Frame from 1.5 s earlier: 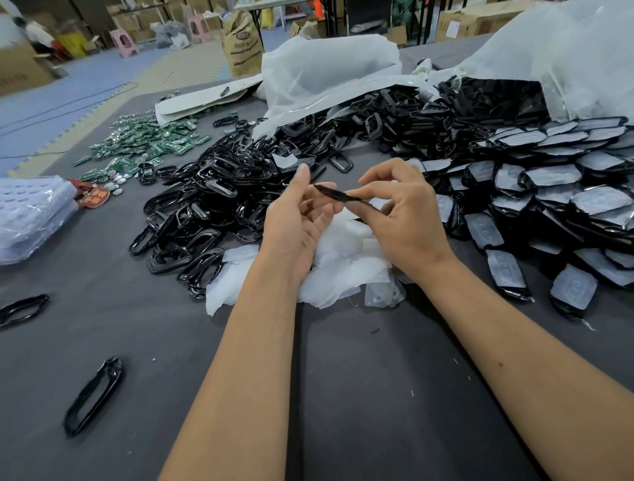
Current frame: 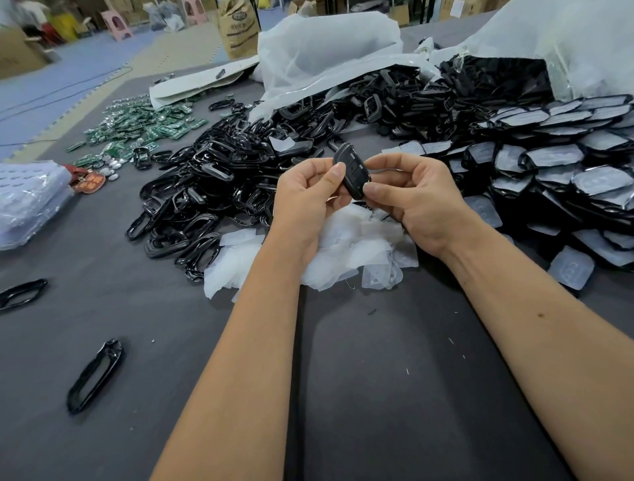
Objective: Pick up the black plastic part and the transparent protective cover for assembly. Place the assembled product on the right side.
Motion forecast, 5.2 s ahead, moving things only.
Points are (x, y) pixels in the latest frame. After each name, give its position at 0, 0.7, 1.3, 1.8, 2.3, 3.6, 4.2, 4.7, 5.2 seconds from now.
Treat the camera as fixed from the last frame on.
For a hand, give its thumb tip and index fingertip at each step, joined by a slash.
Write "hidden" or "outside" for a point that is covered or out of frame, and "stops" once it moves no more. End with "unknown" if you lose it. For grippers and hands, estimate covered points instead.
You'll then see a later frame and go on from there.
black key fob shell with translucent cover: (352, 171) (356, 178) (405, 140) hidden hidden hidden hidden hidden hidden
black oval plastic frame: hidden hidden hidden hidden hidden (334, 147) (375, 141) (342, 141) (319, 146)
black button insert: hidden hidden hidden hidden hidden hidden hidden (399, 98) (358, 134)
left hand: (340, 172)/(346, 171) (344, 175)/(352, 175) (364, 153)/(373, 145) (521, 142)/(515, 133) (355, 174)/(352, 163) (338, 151)/(340, 140) (370, 152)/(381, 137) (343, 148)/(347, 139) (318, 156)/(321, 144)
right hand: (363, 192)/(365, 168) (370, 183)/(366, 159) (421, 153)/(413, 134) (591, 129)/(550, 126) (410, 137)/(386, 136) (384, 119)/(388, 113) (433, 130)/(455, 98) (407, 102)/(404, 90) (357, 134)/(357, 131)

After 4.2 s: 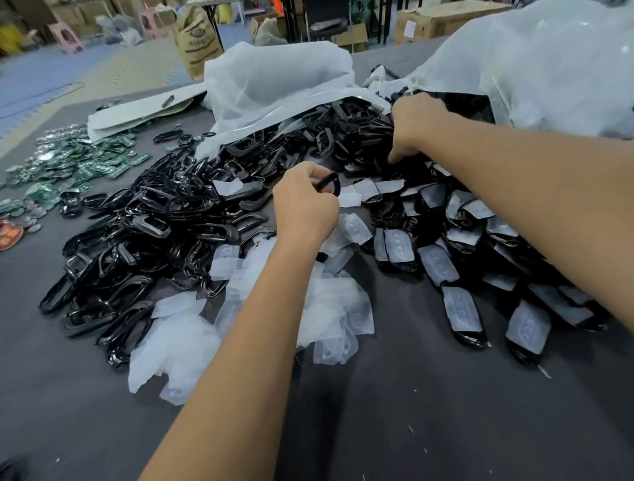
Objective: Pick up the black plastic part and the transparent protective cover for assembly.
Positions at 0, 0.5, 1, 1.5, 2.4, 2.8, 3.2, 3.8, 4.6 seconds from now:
black oval plastic frame: (326, 184) (291, 186) (265, 194) (249, 220) (276, 236) (273, 236) (278, 237) (284, 235) (291, 232)
black button insert: hidden (349, 136) (308, 177) (295, 207) (313, 204) (284, 234) (281, 239) (284, 236) (292, 234)
left hand: (321, 196)/(332, 180) (292, 193)/(296, 184) (265, 204)/(267, 191) (235, 219)/(251, 206) (255, 245)/(264, 229) (252, 248)/(266, 224) (259, 245)/(272, 228) (282, 248)/(275, 235) (281, 243)/(281, 238)
right hand: (386, 166)/(405, 135) (357, 141)/(354, 128) (307, 176)/(306, 174) (307, 206)/(305, 200) (319, 209)/(308, 207) (297, 230)/(297, 231) (295, 232)/(297, 233) (294, 230)/(308, 227) (301, 231)/(308, 229)

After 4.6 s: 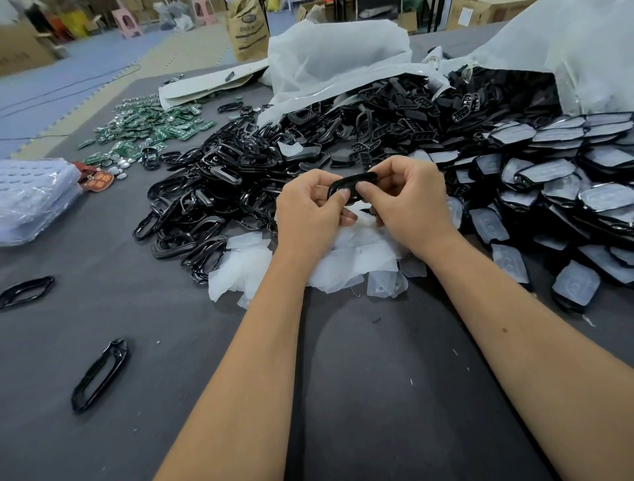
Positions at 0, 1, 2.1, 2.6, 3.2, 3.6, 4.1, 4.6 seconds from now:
black oval plastic frame: (352, 186) (309, 170) (308, 169) (306, 167) (313, 171) (323, 178) (335, 183) (342, 186)
black button insert: (352, 188) (312, 169) (311, 168) (309, 166) (316, 170) (326, 177) hidden hidden
translucent protective cover: hidden hidden (360, 179) (368, 175) (367, 177) (360, 170) (345, 182) (346, 185)
black button insert: hidden hidden (370, 198) (360, 227) stops
left hand: (341, 195)/(342, 191) (299, 180)/(301, 177) (299, 178)/(302, 176) (298, 175)/(298, 174) (306, 179)/(310, 166) (315, 189)/(320, 170) (329, 194)/(337, 169) (326, 196)/(346, 170)
right hand: (361, 186)/(367, 185) (385, 168)/(380, 175) (362, 184)/(369, 177) (356, 170)/(372, 182) (364, 183)/(366, 157) (362, 176)/(355, 170) (361, 177)/(359, 173) (358, 176)/(368, 185)

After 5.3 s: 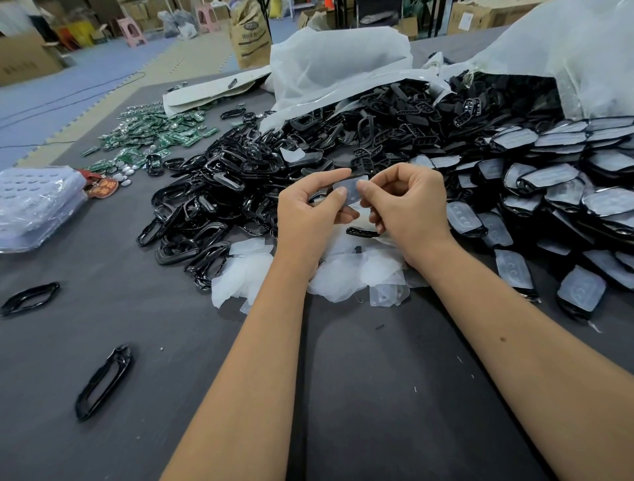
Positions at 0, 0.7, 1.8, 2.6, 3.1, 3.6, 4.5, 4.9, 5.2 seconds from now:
black oval plastic frame: (343, 191) (344, 193) (346, 192) (344, 196) (345, 195) (344, 197) (329, 194) (345, 177) (346, 176)
translucent protective cover: (347, 190) (348, 193) (349, 192) (349, 196) (350, 196) (348, 197) (330, 189) hidden hidden
left hand: (339, 194)/(347, 175) (339, 195)/(349, 177) (340, 193)/(348, 178) (342, 196)/(347, 183) (342, 198)/(349, 185) (338, 199)/(350, 184) (319, 191)/(329, 181) (335, 185)/(343, 183) (332, 180)/(343, 180)
right hand: (360, 183)/(370, 192) (361, 182)/(370, 193) (356, 184)/(364, 188) (366, 186)/(359, 194) (356, 187)/(355, 196) (362, 183)/(354, 187) (339, 198)/(337, 180) (360, 183)/(354, 186) (360, 190)/(349, 178)

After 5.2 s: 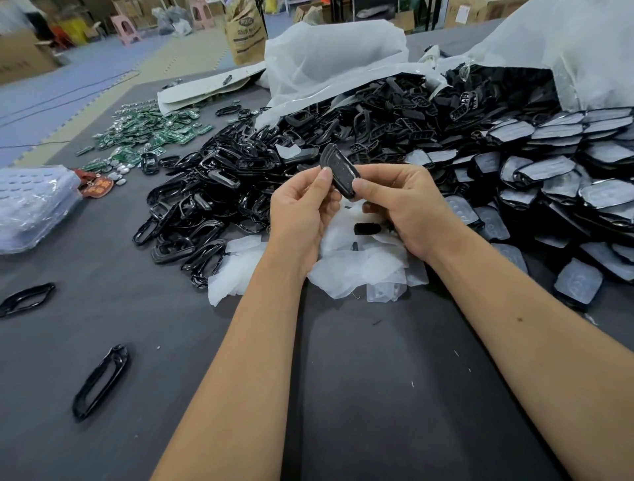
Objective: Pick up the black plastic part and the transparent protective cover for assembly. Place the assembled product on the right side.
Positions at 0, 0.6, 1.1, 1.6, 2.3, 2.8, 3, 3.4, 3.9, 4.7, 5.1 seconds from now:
black oval plastic frame: (342, 172) (348, 183) (359, 182) (516, 129) hidden hidden hidden hidden hidden hidden hidden
black button insert: (342, 172) (348, 183) (359, 182) hidden hidden hidden hidden hidden hidden hidden hidden
black oval plastic frame: hidden hidden hidden hidden hidden hidden (323, 188) (311, 160) (299, 174) (306, 178) (310, 180)
black button insert: hidden hidden hidden hidden hidden hidden (355, 170) (365, 163) (359, 178) (351, 179) (347, 180)
left hand: (328, 176)/(338, 176) (335, 184)/(344, 182) (347, 186)/(354, 174) (486, 150)/(513, 119) (401, 185)/(414, 169) (312, 189)/(319, 179) (320, 188)/(319, 175) (319, 161)/(319, 162) (308, 163)/(311, 168) (323, 152)/(314, 181) (292, 156)/(312, 173)
right hand: (356, 185)/(345, 173) (359, 188)/(356, 165) (371, 191)/(367, 163) (554, 130)/(511, 115) (454, 146)/(422, 149) (375, 177)/(362, 179) (374, 172)/(348, 164) (369, 168)/(377, 167) (363, 193)/(357, 177) (356, 177)/(364, 186) (360, 187)/(352, 179)

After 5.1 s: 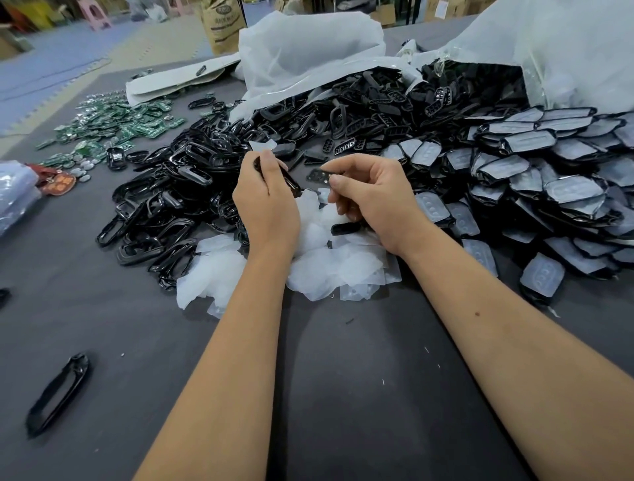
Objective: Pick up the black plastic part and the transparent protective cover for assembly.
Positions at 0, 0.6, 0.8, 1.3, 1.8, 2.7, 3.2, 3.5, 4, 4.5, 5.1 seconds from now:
black oval plastic frame: (281, 177) (313, 181) (315, 179) (320, 177) (325, 176) (290, 159) (266, 153) (264, 151) (271, 137) (292, 165) (302, 168)
black button insert: (320, 177) (326, 174) (352, 164) (322, 179) (325, 178) (296, 159) (270, 153) (268, 151) (274, 137) (295, 165) (305, 168)
translucent protective cover: hidden hidden hidden hidden hidden hidden hidden hidden (308, 218) (333, 165) (339, 168)
left hand: (262, 152)/(283, 169) (294, 182)/(307, 168) (293, 189)/(305, 170) (297, 192)/(306, 167) (311, 185)/(315, 170) (287, 169)/(284, 158) (264, 165)/(256, 154) (262, 163)/(254, 153) (269, 150)/(261, 140) (287, 176)/(281, 168) (290, 182)/(295, 161)
right hand: (334, 183)/(325, 176) (338, 179)/(342, 177) (360, 170)/(368, 167) (332, 177)/(338, 173) (329, 178)/(353, 171) (297, 184)/(330, 159) (296, 217)/(304, 215) (323, 198)/(312, 203) (303, 227)/(303, 224) (321, 165)/(330, 166) (346, 167)/(332, 161)

